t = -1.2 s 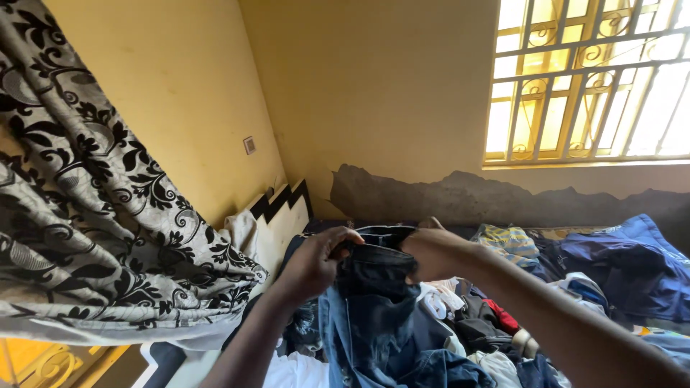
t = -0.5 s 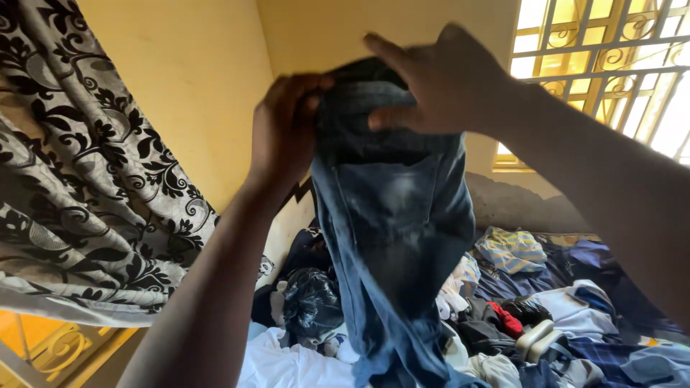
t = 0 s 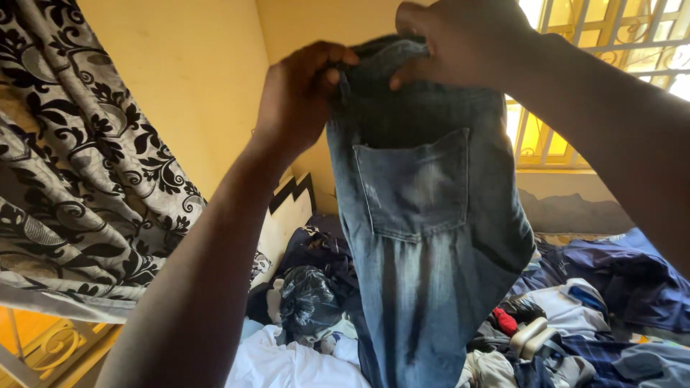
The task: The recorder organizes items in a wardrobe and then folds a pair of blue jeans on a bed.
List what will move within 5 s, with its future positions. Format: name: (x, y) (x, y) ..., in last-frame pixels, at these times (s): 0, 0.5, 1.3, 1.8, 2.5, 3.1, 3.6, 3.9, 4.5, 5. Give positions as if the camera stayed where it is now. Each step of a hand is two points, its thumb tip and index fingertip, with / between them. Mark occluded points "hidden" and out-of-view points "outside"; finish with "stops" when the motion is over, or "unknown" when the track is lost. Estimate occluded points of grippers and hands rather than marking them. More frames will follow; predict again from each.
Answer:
blue jeans: (420, 286) (409, 299) (391, 263) (406, 227) (397, 211) (401, 209) (409, 291) (402, 299) (389, 210) (406, 295)
left hand: (331, 72)/(347, 54) (356, 75)/(329, 23) (346, 130)/(328, 112) (353, 158)/(343, 140) (342, 134)/(328, 101) (339, 141)/(328, 148) (346, 157)/(333, 172) (353, 164)/(334, 158) (333, 94)/(326, 102) (344, 119)/(328, 124)
right hand: (393, 88)/(410, 30) (389, 80)/(404, 36) (421, 158)/(414, 121) (447, 162)/(425, 124) (442, 136)/(433, 93) (430, 148)/(428, 118) (450, 173)/(440, 141) (438, 171)/(442, 140) (471, 122)/(457, 110) (490, 135)/(531, 135)

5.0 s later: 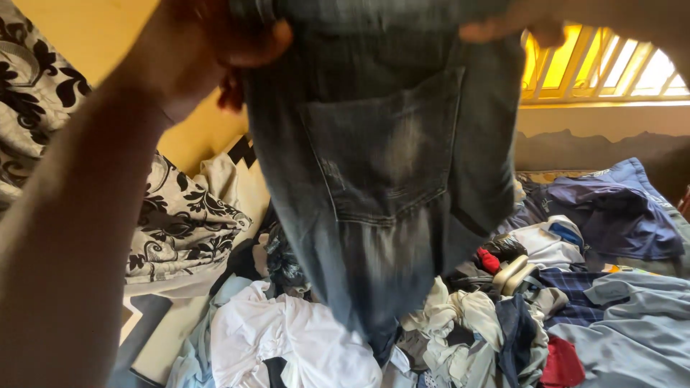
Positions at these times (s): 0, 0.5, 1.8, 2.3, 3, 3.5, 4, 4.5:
blue jeans: (388, 253) (398, 306) (386, 268) (386, 268) (392, 271) (386, 280) (399, 303) (391, 313)
left hand: (285, 44)/(268, 56) (328, 158)/(314, 164) (391, 314)/(373, 292) (388, 360)/(377, 339) (393, 385)/(378, 384) outside outside outside
right hand: (477, 62)/(527, 58) (419, 157)/(427, 137) (395, 300)/(397, 279) (410, 357)/(415, 340) (414, 374)/(417, 378) outside outside outside

